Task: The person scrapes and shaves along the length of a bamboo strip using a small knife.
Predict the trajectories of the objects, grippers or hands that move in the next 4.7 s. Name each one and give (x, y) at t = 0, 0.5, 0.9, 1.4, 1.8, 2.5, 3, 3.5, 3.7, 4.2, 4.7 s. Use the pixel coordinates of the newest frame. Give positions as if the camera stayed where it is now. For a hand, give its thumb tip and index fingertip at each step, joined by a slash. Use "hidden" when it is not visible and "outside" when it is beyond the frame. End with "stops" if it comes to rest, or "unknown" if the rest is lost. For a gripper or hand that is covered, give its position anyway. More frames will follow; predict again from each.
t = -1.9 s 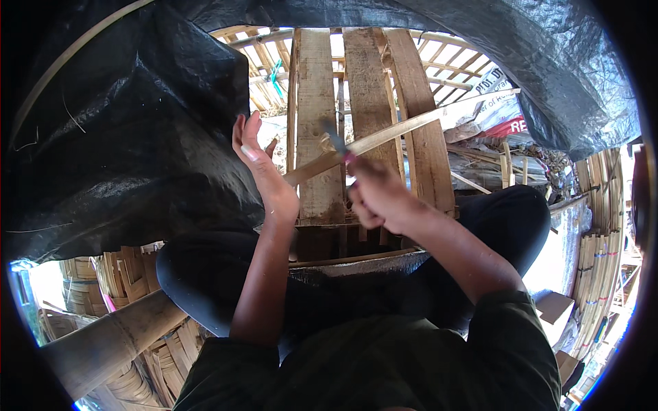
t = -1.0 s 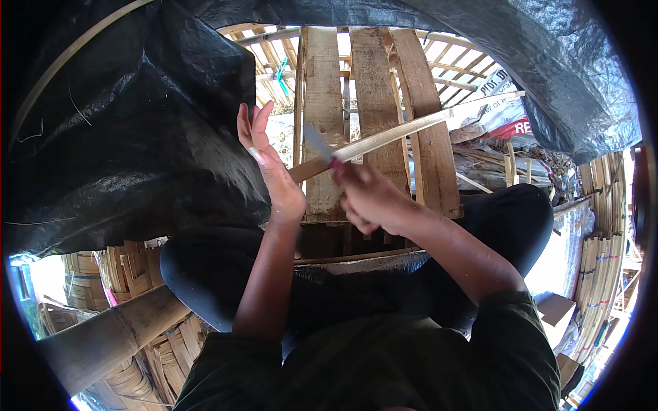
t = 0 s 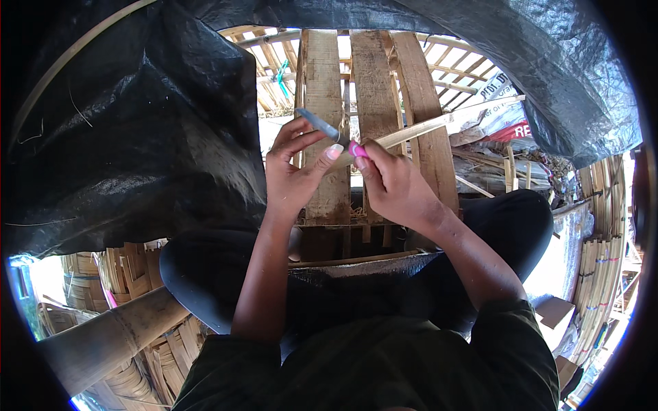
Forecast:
small knife with pink handle: (341, 140) (335, 154) (370, 133) (416, 118) (415, 126) (421, 127) (426, 114) (439, 86) (423, 91) (424, 104) (423, 101)
long bamboo strip: (403, 136) (401, 136) (403, 134) (401, 137) (401, 137) (418, 136) (395, 111) (404, 114) (403, 111) (405, 110) (397, 112)
clump of bamboo shavings: (342, 135) (309, 121) (241, 124) hidden hidden hidden hidden hidden hidden hidden hidden
left hand: (338, 150)/(327, 131) (312, 131)/(313, 127) (267, 129)/(253, 122) (336, 158)/(332, 157) (333, 168)/(326, 173) (337, 170)/(338, 158) (286, 157)/(284, 149) (311, 167)/(303, 161) (312, 156)/(304, 155) (317, 160)/(310, 161) (319, 161)/(311, 158)
right hand: (364, 160)/(364, 156) (358, 172)/(355, 163) (387, 151)/(387, 150) (426, 131)/(422, 133) (425, 127)/(427, 146) (428, 130)/(429, 142) (434, 117)/(433, 135) (447, 99)/(443, 109) (435, 99)/(433, 104) (426, 102)/(434, 119) (422, 103)/(428, 126)

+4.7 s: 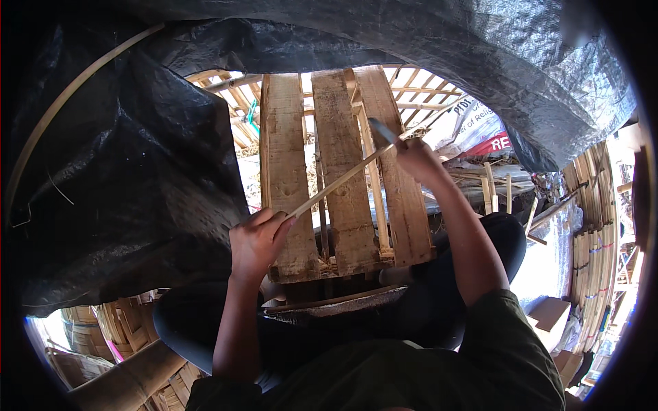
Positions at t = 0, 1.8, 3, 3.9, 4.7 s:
small knife with pink handle: (393, 139) (362, 165) (362, 179) (332, 204) (332, 198)
long bamboo strip: (365, 162) (370, 164) (369, 180) (365, 186) (368, 188)
left hand: (291, 220)/(283, 218) (300, 222)/(292, 223) (296, 228)/(293, 239) (296, 237)/(302, 222) (290, 237)/(284, 194)
right hand: (392, 142)/(400, 163) (362, 175)/(369, 175) (368, 177)/(371, 189) (348, 212)/(351, 218) (348, 203)/(352, 220)

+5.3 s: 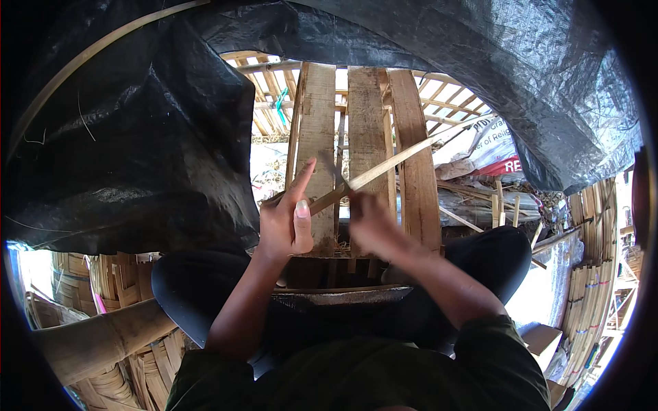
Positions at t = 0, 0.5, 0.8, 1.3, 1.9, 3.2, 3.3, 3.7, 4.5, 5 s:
small knife with pink handle: (344, 184) (361, 176) (358, 174) (329, 197) (320, 206) (339, 195) (310, 214) (310, 217) (313, 221) (364, 179)
long bamboo strip: (388, 165) (386, 167) (382, 172) (378, 180) (380, 184) (379, 186) (379, 186) (377, 189) (382, 189) (383, 182)
left hand: (304, 197)/(307, 158) (293, 198)/(272, 154) (296, 212)/(247, 152) (303, 225)/(254, 158) (315, 255)/(267, 176) (322, 270)/(291, 207) (321, 270)/(292, 207) (315, 268)/(288, 203) (309, 274)/(295, 214) (301, 250)/(277, 185)
right hand: (359, 198)/(358, 196) (354, 191)/(352, 202) (356, 186)/(354, 204) (331, 209)/(332, 222) (324, 223)/(326, 239) (331, 215)/(328, 230) (318, 222)/(319, 241) (322, 231)/(320, 243) (325, 235)/(334, 250) (348, 198)/(357, 206)

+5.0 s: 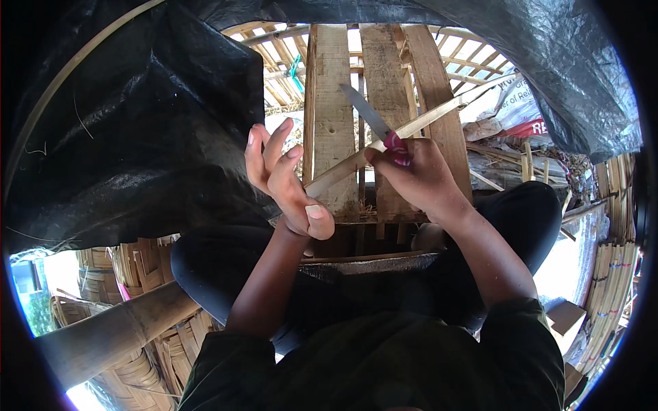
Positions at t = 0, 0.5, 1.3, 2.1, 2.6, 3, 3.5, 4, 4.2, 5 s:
small knife with pink handle: (386, 134) (372, 144) (442, 118) (425, 156) (453, 144) (467, 109) (449, 149) (457, 139) (457, 136) (440, 102)
long bamboo strip: (405, 132) (406, 129) (411, 124) (412, 120) (412, 117) (416, 117) (414, 114) (414, 115) (413, 115) (410, 119)
left hand: (318, 212)/(287, 142) (316, 194)/(287, 128) (332, 152)/(322, 116) (340, 155)/(335, 151) (339, 153)/(334, 147) (342, 155)/(334, 155) (335, 147)/(326, 155) (338, 149)/(329, 155) (340, 151)/(332, 153) (342, 158)/(335, 153)
right hand: (370, 155)/(379, 164) (356, 168)/(367, 165) (433, 136)/(450, 143) (437, 161)/(445, 173) (464, 147)/(469, 151) (472, 124)/(470, 129) (463, 147)/(467, 154) (464, 145)/(467, 150) (469, 137)/(472, 144) (444, 104)/(443, 120)

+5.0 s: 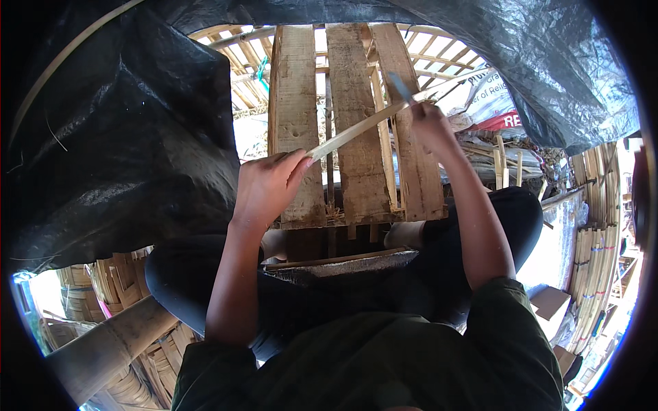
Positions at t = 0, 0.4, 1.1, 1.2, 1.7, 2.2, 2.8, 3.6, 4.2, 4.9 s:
small knife with pink handle: (409, 100) (388, 106) (393, 127) (411, 148) (387, 131) (366, 198) (425, 102) (424, 93) (405, 98) (395, 98)
long bamboo strip: (376, 119) (376, 120) (378, 105) (377, 103) (380, 103) (378, 104) (380, 109) (379, 112) (376, 113) (370, 114)
left hand: (308, 162)/(301, 157) (309, 166)/(304, 158) (300, 148)/(290, 152) (298, 139)/(289, 148) (300, 139)/(289, 148) (301, 141)/(292, 144) (305, 157)/(292, 160) (301, 163)/(294, 158) (302, 157)/(293, 161) (296, 159)/(283, 170)
right hand: (413, 102)/(412, 118) (398, 103)/(401, 120) (397, 135)/(401, 158) (417, 152)/(425, 166) (392, 147)/(392, 147) (378, 200)/(390, 201) (434, 107)/(436, 112) (414, 92)/(420, 109) (404, 99)/(409, 116) (400, 100)/(403, 121)

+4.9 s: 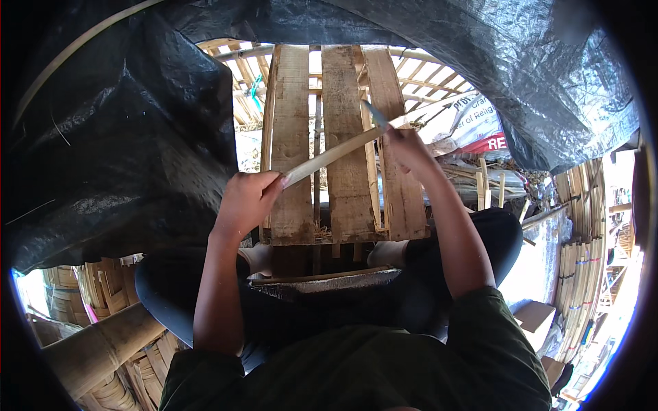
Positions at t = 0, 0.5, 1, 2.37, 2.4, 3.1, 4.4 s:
small knife with pink handle: (385, 124) (366, 134) (395, 123) (389, 130) (370, 138) (367, 148) (363, 150)
left hand: (288, 179)/(275, 189) (292, 182)/(281, 189) (294, 180)/(282, 188) (300, 178)/(288, 187) stops
right hand: (389, 126)/(391, 147) (372, 135)/(376, 151) (387, 126)/(392, 143) (393, 143)/(393, 156) (385, 147)/(384, 160) (382, 147)/(380, 163) (378, 146)/(377, 162)

